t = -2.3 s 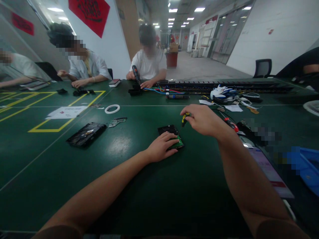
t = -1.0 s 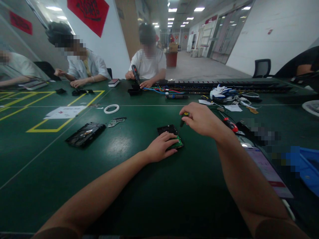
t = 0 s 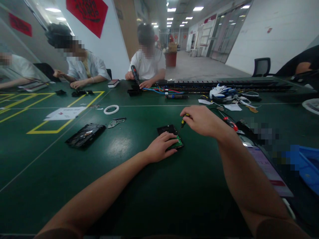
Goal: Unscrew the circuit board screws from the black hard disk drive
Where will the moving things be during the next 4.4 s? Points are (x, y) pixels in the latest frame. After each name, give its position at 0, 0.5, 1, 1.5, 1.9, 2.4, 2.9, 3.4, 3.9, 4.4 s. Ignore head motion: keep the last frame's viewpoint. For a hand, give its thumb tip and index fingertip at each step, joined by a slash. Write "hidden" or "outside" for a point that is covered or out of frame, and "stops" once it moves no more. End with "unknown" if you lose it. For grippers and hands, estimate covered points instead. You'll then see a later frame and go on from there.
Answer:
right hand: (185, 116)/(181, 117) (181, 127)/(179, 125) (184, 126)/(182, 121) (182, 125)/(184, 124) (181, 126)/(181, 123) (183, 127)/(179, 124) (183, 126)/(179, 124) (182, 124)/(178, 122) (182, 123)/(180, 120) (179, 122)/(180, 119)

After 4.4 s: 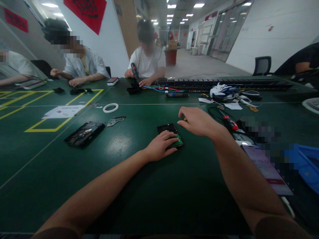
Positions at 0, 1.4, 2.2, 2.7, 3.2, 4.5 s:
yellow and black screwdriver: (183, 119) (182, 120) (183, 121) (183, 122) (182, 119) (180, 110)
left hand: (177, 150)/(180, 140) (177, 150)/(180, 140) (177, 150)/(180, 140) (177, 150)/(180, 140) (177, 150)/(180, 140) (175, 141)/(177, 133)
right hand: (180, 121)/(181, 117) (183, 122)/(181, 119) (183, 124)/(180, 121) (184, 124)/(180, 121) (181, 122)/(178, 118) (177, 112)/(181, 101)

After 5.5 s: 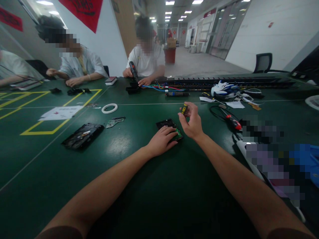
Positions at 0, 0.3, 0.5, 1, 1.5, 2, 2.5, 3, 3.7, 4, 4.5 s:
yellow and black screwdriver: (183, 111) (182, 111) (182, 111) (181, 111) (181, 111) (180, 113) (182, 113) (182, 111) (188, 106) (184, 108) (167, 118)
black hard drive with green circuit board: (169, 131) (169, 131) (169, 131) (169, 130) (169, 131) (170, 131) (170, 131) (169, 131) (169, 133) (171, 139) (171, 139)
left hand: (177, 142)/(179, 134) (177, 142)/(179, 134) (177, 142)/(179, 134) (177, 143)/(179, 134) (177, 143)/(179, 134) (177, 142)/(179, 134) (177, 143)/(179, 134) (177, 143)/(179, 134) (160, 119)/(160, 118) (157, 135)/(155, 130) (169, 121)/(170, 114)
right hand: (180, 115)/(184, 102) (180, 114)/(183, 102) (181, 115)/(182, 102) (178, 116)/(179, 102) (179, 116)/(182, 102) (178, 116)/(179, 104) (177, 116)/(182, 104) (179, 117)/(184, 100) (185, 111)/(192, 95) (180, 111)/(187, 98) (169, 119)/(173, 110)

